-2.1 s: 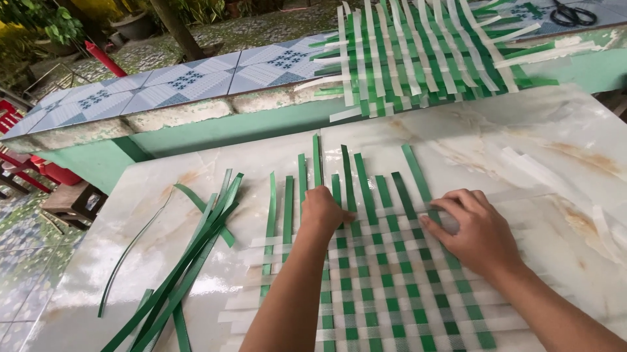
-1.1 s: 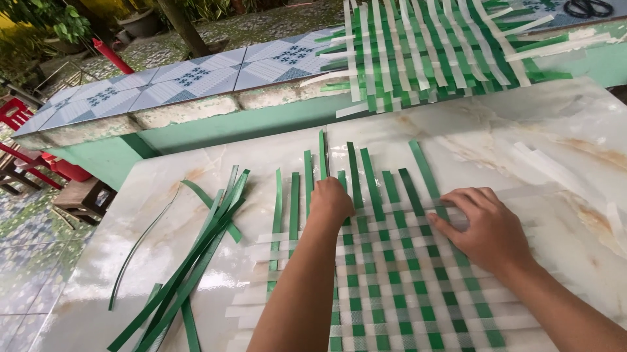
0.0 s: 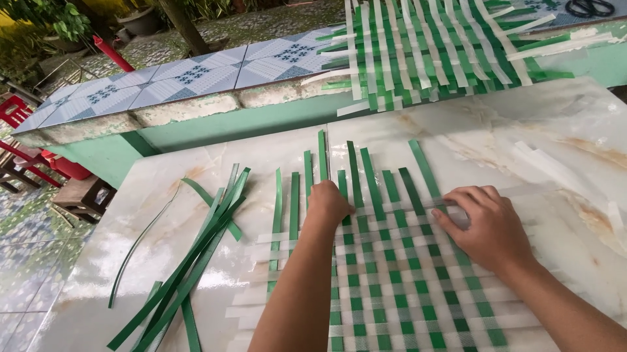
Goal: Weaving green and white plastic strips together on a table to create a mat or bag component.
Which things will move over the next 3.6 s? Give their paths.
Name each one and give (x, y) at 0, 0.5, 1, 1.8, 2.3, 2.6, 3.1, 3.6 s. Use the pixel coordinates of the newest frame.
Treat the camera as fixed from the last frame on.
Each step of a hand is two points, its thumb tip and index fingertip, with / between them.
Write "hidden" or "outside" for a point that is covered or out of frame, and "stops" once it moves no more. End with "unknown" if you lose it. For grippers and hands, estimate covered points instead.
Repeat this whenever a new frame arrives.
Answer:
left hand: (355, 212)/(338, 202) (359, 211)/(338, 201) (357, 214)/(338, 205) (358, 212)/(336, 203) (358, 212)/(336, 203) (340, 211)/(343, 206) (339, 190)/(339, 186) (342, 197)/(336, 188)

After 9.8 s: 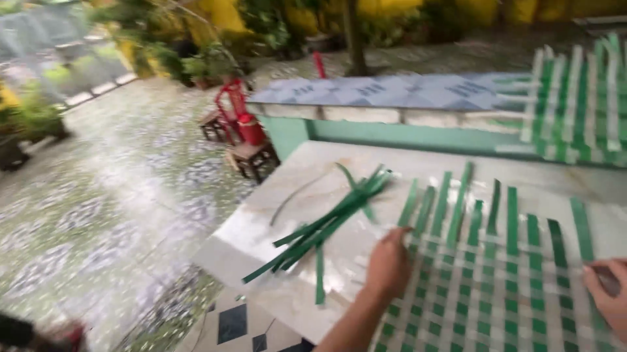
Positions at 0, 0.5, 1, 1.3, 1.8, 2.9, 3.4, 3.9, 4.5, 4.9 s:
translucent white plastic strip: (578, 266) outside outside outside outside outside outside outside outside (617, 306)
left hand: (403, 250)/(410, 228) (482, 252)/(490, 239) (488, 251)/(495, 232) (487, 255)/(491, 230) (481, 262)/(506, 235) (483, 253)/(491, 248) (479, 234)/(478, 231) (487, 264)/(463, 247) (477, 262)/(463, 248) (485, 260)/(463, 246)
right hand: (584, 266)/(588, 269) outside outside outside outside outside outside outside outside outside

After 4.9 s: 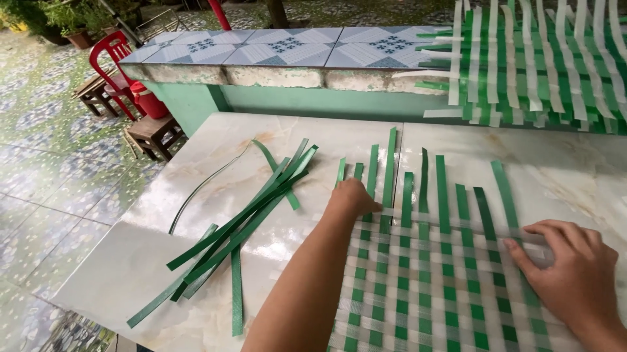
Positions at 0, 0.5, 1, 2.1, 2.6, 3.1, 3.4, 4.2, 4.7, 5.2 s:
translucent white plastic strip: (490, 230) (483, 228) (486, 227) (484, 234) (486, 234) (485, 234) (484, 234) (481, 233) (479, 233) (474, 232)
left hand: (384, 209)/(361, 197) (380, 210)/(356, 194) (384, 211)/(359, 199) (380, 221)/(359, 202) (359, 207)/(365, 204) (358, 214)/(368, 194) (353, 215)/(368, 199) (355, 212)/(365, 198) (358, 212)/(372, 201) (348, 210)/(365, 198)
right hand: (510, 248)/(528, 235) (507, 246)/(526, 236) (510, 246)/(527, 238) (508, 248)/(527, 242) (512, 251)/(528, 245) (517, 254)/(527, 247) (514, 246)/(537, 247) (510, 253)/(529, 246) stops

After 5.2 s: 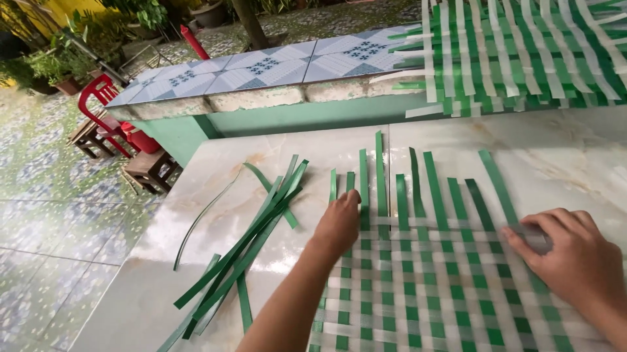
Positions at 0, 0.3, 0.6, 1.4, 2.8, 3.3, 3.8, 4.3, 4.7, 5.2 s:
translucent white plastic strip: (470, 224) (470, 224) (468, 224) (466, 224) (469, 224) (468, 226) (467, 224) (465, 224) (462, 227) (452, 228)
left hand: (344, 220)/(359, 205) (343, 221)/(354, 207) (345, 225)/(352, 209) (350, 212)/(347, 208) (349, 204)/(339, 203) (339, 209)/(340, 220) (349, 221)/(339, 224) (337, 224)/(343, 218) (334, 224)/(341, 223) (314, 220)/(327, 215)
right hand: (507, 237)/(528, 230) (508, 236)/(530, 229) (506, 237)/(530, 230) (507, 236)/(529, 231) (509, 237)/(529, 234) (515, 233)/(530, 229) (512, 237)/(529, 235) (516, 237)/(530, 220) (512, 243)/(522, 218) (522, 234)/(533, 216)

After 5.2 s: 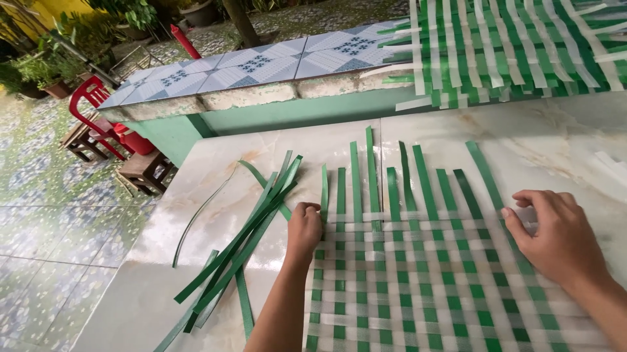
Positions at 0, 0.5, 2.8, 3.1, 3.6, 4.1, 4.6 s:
translucent white plastic strip: (441, 215) (430, 214) hidden hidden hidden (426, 218) (432, 213)

